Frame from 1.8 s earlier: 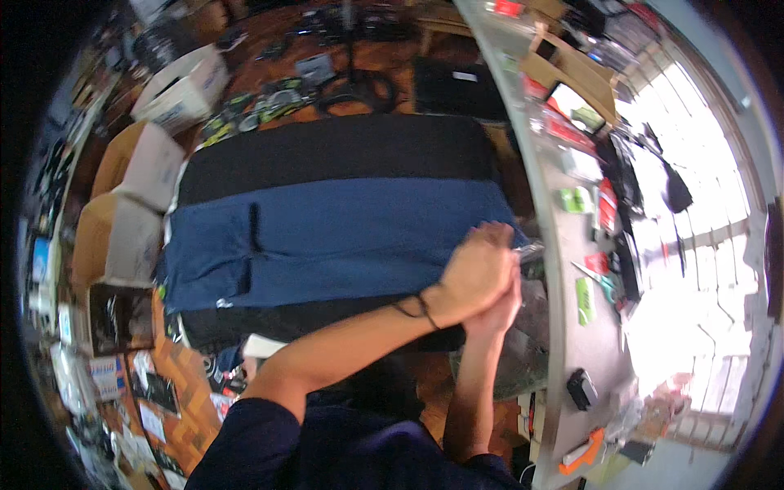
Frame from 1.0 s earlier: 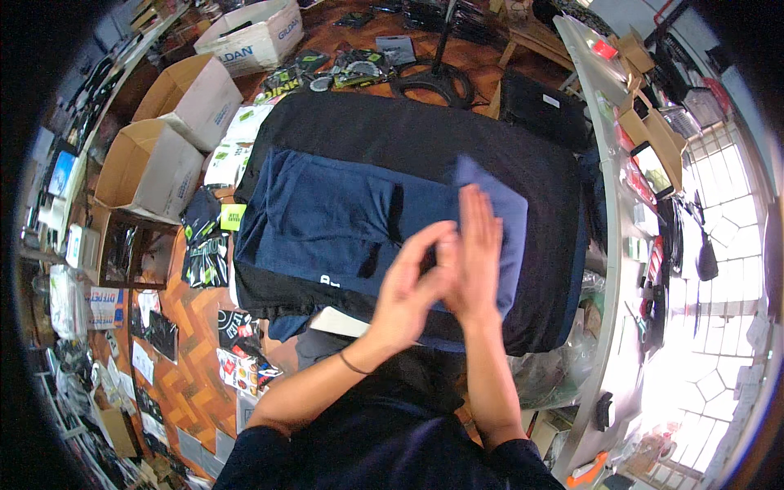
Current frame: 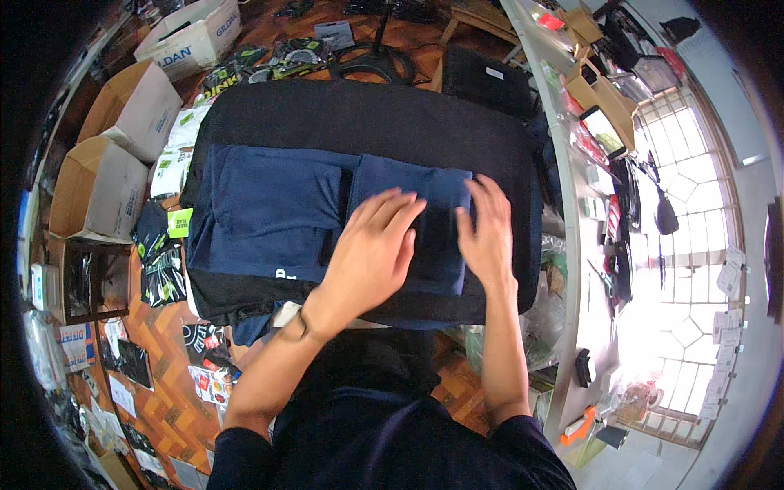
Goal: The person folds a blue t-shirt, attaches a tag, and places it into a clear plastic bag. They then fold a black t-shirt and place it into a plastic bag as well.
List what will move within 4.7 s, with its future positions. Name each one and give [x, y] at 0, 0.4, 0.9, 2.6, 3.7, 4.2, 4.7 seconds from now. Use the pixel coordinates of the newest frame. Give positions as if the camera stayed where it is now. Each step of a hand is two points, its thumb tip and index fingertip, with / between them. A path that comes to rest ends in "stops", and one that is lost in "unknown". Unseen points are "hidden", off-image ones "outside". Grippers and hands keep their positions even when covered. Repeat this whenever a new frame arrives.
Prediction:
navy blue t-shirt: [333, 220] [340, 220] [345, 218] [355, 225] [345, 219] [338, 224] [337, 226]
left hand: [409, 235]/[417, 205] [416, 222]/[418, 184] [369, 296]/[391, 258] [471, 261]/[461, 217] [285, 226]/[286, 224] [268, 252]/[256, 225] [265, 241]/[250, 216]
right hand: [463, 210]/[473, 183] [472, 173]/[459, 149] [459, 293]/[461, 257] [488, 260]/[499, 220] [410, 256]/[411, 229] [401, 302]/[406, 273] [425, 257]/[427, 239]

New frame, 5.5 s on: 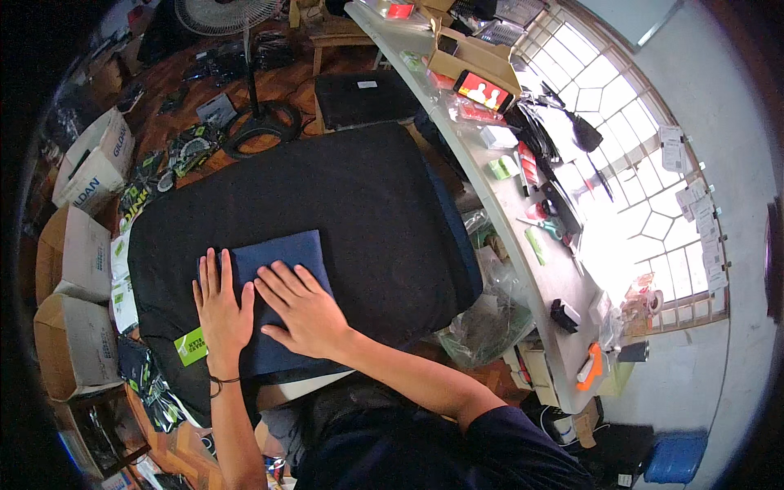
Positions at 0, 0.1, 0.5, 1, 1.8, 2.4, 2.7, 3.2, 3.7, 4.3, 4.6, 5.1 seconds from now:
navy blue t-shirt: [279, 300] [279, 300] [271, 298] [243, 231] [295, 280] [295, 280] [300, 275] [329, 256] [388, 249] [390, 259] stops
left hand: [247, 284]/[223, 251] [246, 284]/[223, 251] [222, 276]/[215, 243] [172, 219]/[169, 192] [264, 355]/[252, 330] [267, 333]/[243, 299] [249, 295]/[232, 294] [278, 286]/[267, 261] [336, 299]/[318, 275] [328, 320]/[331, 303] [325, 327]/[325, 300] [319, 327]/[322, 305]
right hand: [269, 323]/[263, 278] [285, 312]/[289, 265] [296, 258]/[302, 216] [305, 199]/[295, 165] [328, 331]/[324, 304] [307, 269]/[289, 237] [345, 265]/[364, 241] [381, 255]/[391, 245] [450, 268]/[461, 243] [458, 309]/[451, 292] [582, 264]/[590, 248] [594, 280]/[591, 278]

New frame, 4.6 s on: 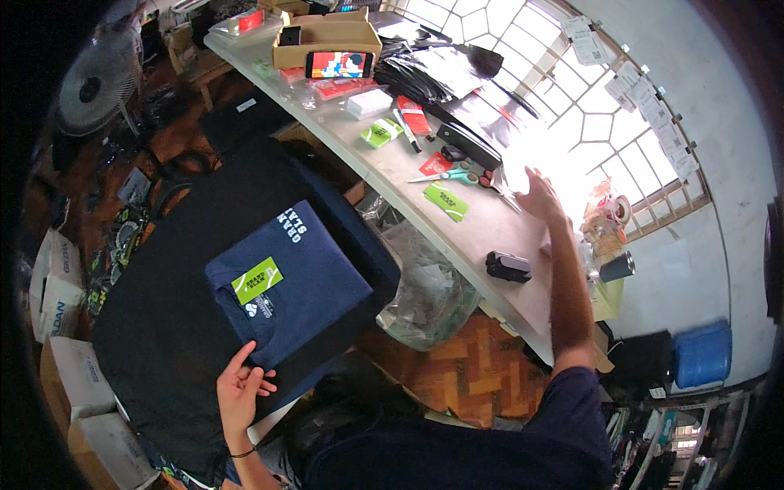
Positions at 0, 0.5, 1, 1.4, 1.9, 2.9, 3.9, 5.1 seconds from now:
clear plastic bag: hidden hidden hidden hidden [285, 163] [220, 469] [187, 429] [204, 462]
left hand: [260, 368]/[252, 343] [256, 369]/[252, 347] [256, 369]/[252, 348] [255, 367]/[251, 346] [238, 406]/[190, 373] [129, 452]/[134, 429] [133, 383]/[131, 371] [147, 394]/[147, 391]
right hand: [516, 200]/[521, 178] [541, 210]/[537, 208] [539, 194]/[539, 193] [587, 131]/[588, 132] [312, 228]/[314, 205] [115, 409]/[123, 409] [151, 377]/[151, 364] [269, 128]/[266, 121]

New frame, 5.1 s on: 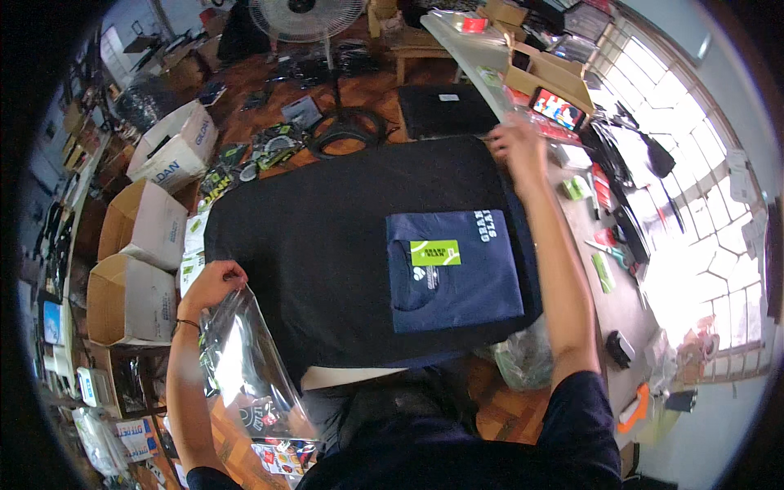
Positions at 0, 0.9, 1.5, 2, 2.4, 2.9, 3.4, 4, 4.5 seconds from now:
clear plastic bag: [251, 367] [248, 366] [264, 390] [276, 391] [279, 366] [266, 376] [234, 396] [248, 404] [274, 397]
left hand: [240, 281]/[241, 279] [241, 283]/[240, 279] [263, 294]/[264, 290] [268, 291]/[266, 289] [271, 292]/[269, 287] [258, 298]/[261, 292] [246, 309]/[256, 303] [256, 323]/[260, 317] [265, 331]/[267, 327]
right hand: [499, 134]/[496, 127] [513, 110]/[526, 107] [257, 378]/[258, 309] [272, 393]/[260, 372] [308, 323]/[322, 308] [347, 283]/[315, 292] [262, 343]/[243, 326] [270, 355]/[263, 341] [298, 352]/[296, 342]

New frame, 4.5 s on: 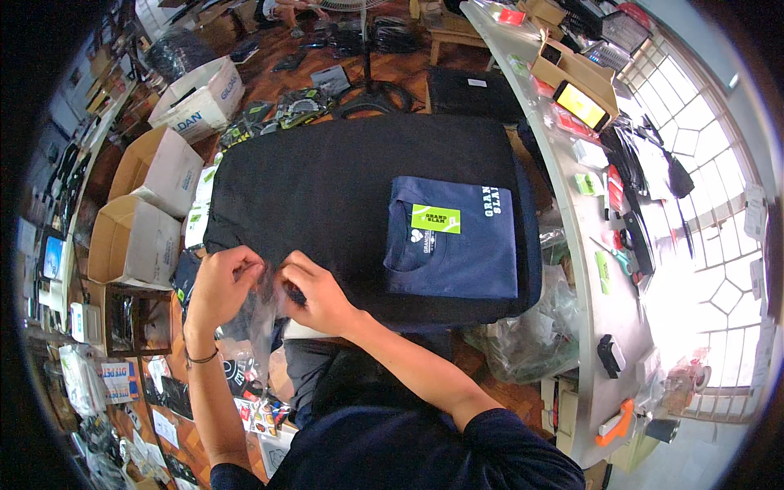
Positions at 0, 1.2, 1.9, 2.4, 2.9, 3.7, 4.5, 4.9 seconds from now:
clear plastic bag: [251, 337] [268, 320] [243, 308] [241, 299] [248, 314] [269, 328] [286, 307] [291, 301]
left hand: [254, 270]/[258, 266] [248, 252]/[247, 242] [217, 228]/[226, 217] [219, 205]/[218, 205] [241, 208]/[249, 194] [299, 243]/[284, 248] [355, 256]/[384, 224] [374, 266]/[419, 250]
right hand: [283, 296]/[283, 284] [297, 271]/[296, 274] [279, 250]/[278, 260] [285, 263]/[285, 265] [287, 251]/[286, 253] [338, 267]/[336, 246] [521, 282]/[492, 260] [510, 277]/[487, 253]

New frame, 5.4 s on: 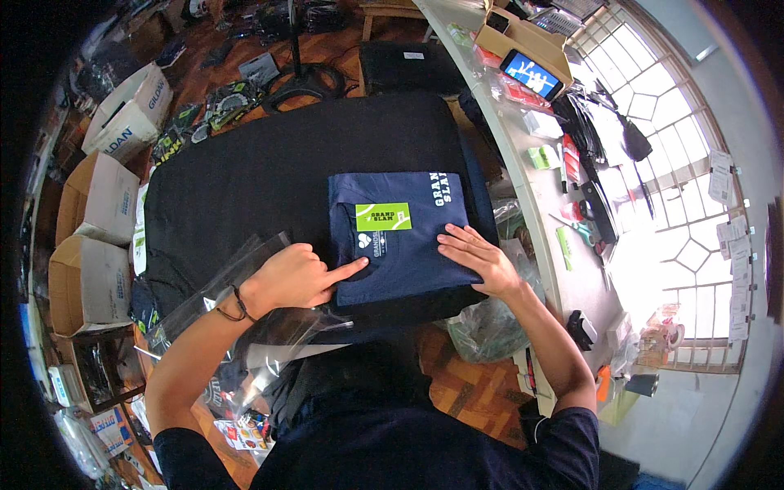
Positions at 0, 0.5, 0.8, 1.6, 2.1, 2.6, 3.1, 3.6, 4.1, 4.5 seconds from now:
navy blue t-shirt: [402, 236] [402, 236] [402, 236] [406, 230] [405, 217] [399, 217] [395, 221] [391, 226] [355, 237] [221, 244]
clear plastic bag: [245, 328] [256, 328] [255, 330] [290, 334] [290, 321] [293, 321] [290, 336] [176, 385] [163, 416] [161, 447]
left hand: [325, 294]/[366, 260] [332, 268]/[375, 251] [327, 277]/[369, 260] [349, 245]/[325, 268] [341, 209]/[318, 238] [342, 212]/[326, 242] [328, 239]/[318, 249] [144, 325]/[155, 340] [184, 367]/[172, 370] [108, 473]/[142, 433]
right hand: [468, 274]/[440, 248] [467, 267]/[443, 247] [468, 271]/[446, 254] [461, 240]/[460, 229] [443, 196]/[446, 176] [372, 220]/[390, 183] [379, 222]/[394, 199] [384, 217]/[394, 198] [363, 228]/[377, 208] [207, 240]/[205, 221]

